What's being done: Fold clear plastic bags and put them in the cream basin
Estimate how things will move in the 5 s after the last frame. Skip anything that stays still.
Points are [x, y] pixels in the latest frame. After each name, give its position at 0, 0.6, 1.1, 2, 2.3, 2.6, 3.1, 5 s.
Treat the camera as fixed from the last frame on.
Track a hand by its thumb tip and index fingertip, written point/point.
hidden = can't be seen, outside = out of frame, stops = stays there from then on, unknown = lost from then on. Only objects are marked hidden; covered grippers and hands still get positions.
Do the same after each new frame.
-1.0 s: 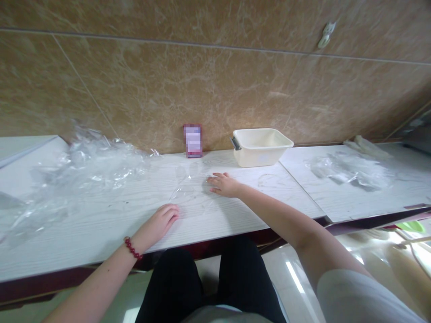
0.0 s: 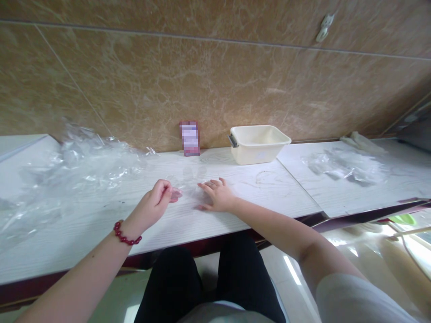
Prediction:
clear plastic bag: [190, 191] [190, 196] [191, 200] [194, 186] [192, 185] stops
left hand: [174, 191]/[172, 192] [175, 211]/[178, 209] [174, 213]/[187, 206] [179, 186]/[181, 190] [180, 186]/[180, 189] [179, 185]/[177, 187] [179, 177]/[174, 174] [172, 178]/[169, 172]
right hand: [201, 208]/[200, 184] [210, 200]/[201, 189] [212, 202]/[201, 196] [210, 182]/[206, 184] [207, 178]/[207, 179] [206, 175]/[207, 177] [208, 174]/[207, 173] [208, 163]/[208, 164]

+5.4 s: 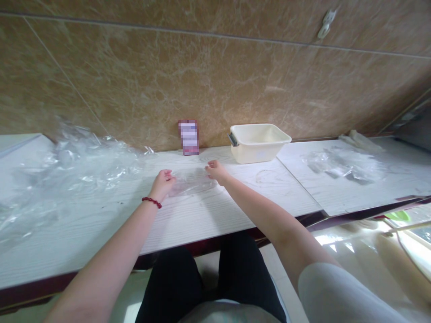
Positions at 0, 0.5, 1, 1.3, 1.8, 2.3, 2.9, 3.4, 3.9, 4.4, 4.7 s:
clear plastic bag: [191, 182] [194, 183] [194, 185] [195, 185] [196, 184] [197, 183] [184, 187] [183, 187] [181, 186] stops
left hand: [176, 179]/[172, 171] [190, 191]/[187, 180] [191, 193]/[187, 180] [191, 195]/[187, 181] [192, 197]/[188, 181] [192, 197]/[196, 186] [163, 172]/[164, 167] [164, 170]/[167, 167] [169, 170]/[169, 167] unknown
right hand: [206, 167]/[207, 164] [207, 179]/[212, 174] [209, 184]/[211, 178] [211, 187]/[210, 175] [212, 160]/[210, 162] [207, 172]/[207, 168] [195, 183]/[197, 174] [189, 185]/[194, 174] [182, 191]/[191, 175] unknown

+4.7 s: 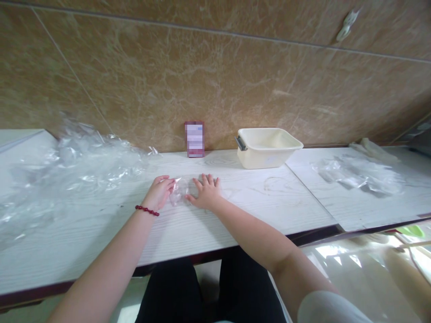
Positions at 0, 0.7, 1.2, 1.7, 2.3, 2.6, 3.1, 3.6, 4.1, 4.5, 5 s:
clear plastic bag: [183, 190] [186, 191] [191, 191] [196, 189] [199, 192] [199, 193] [198, 192] [206, 180] [200, 188] [199, 182] [201, 182]
left hand: [174, 180]/[169, 176] [174, 187]/[175, 178] [187, 190]/[187, 180] [193, 197]/[186, 179] [204, 209]/[203, 190] unknown

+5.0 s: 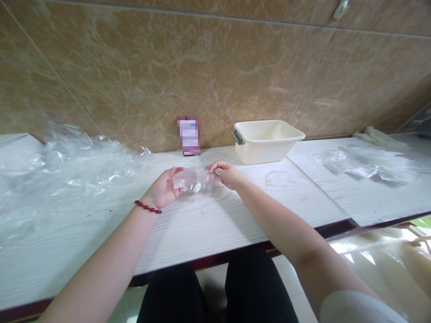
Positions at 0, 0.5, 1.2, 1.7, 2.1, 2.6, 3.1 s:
left hand: [179, 171]/[184, 170] [184, 176]/[184, 169] [185, 177]/[185, 167] [191, 189]/[189, 175] [187, 186]/[185, 171] [202, 191]/[200, 170] [195, 180]/[187, 164]
right hand: [211, 170]/[211, 172] [207, 170]/[208, 172] [205, 177]/[208, 167] [203, 174]/[200, 165] [201, 176]/[205, 167] [202, 174]/[200, 172] [202, 170]/[198, 173]

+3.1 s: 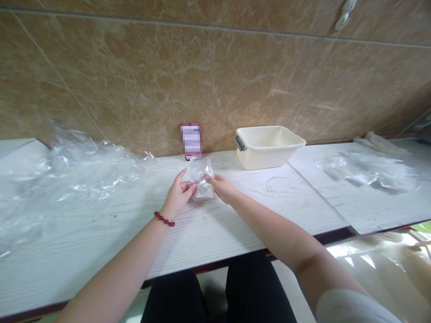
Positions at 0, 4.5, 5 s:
clear plastic bag: [201, 179] [270, 141] [270, 141]
right hand: [205, 177]/[201, 179] [204, 137]/[203, 136] [132, 190]/[133, 186]

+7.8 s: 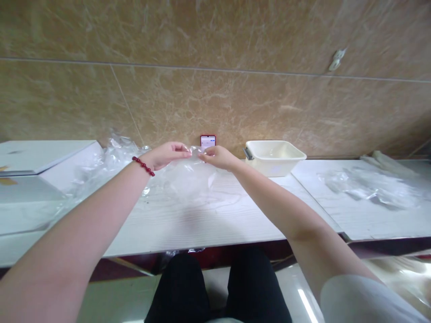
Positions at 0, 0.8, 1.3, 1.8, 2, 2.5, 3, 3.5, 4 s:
clear plastic bag: [187, 179] [214, 173] [215, 162] [216, 157] [216, 168] [212, 186] [217, 193] stops
left hand: [191, 155]/[191, 154] [208, 148]/[206, 148] [214, 144]/[215, 138] [208, 137]/[207, 136] [208, 150]/[208, 150] [210, 203]/[214, 201] [209, 218]/[214, 215] [217, 197]/[218, 189] [212, 192]/[210, 183]
right hand: [197, 156]/[204, 162] [227, 153]/[229, 151] [221, 135]/[219, 131] [231, 135]/[230, 134] [232, 151]/[231, 150] [235, 203]/[232, 201] [238, 217]/[234, 215] [219, 201]/[217, 191] [218, 204]/[219, 192]

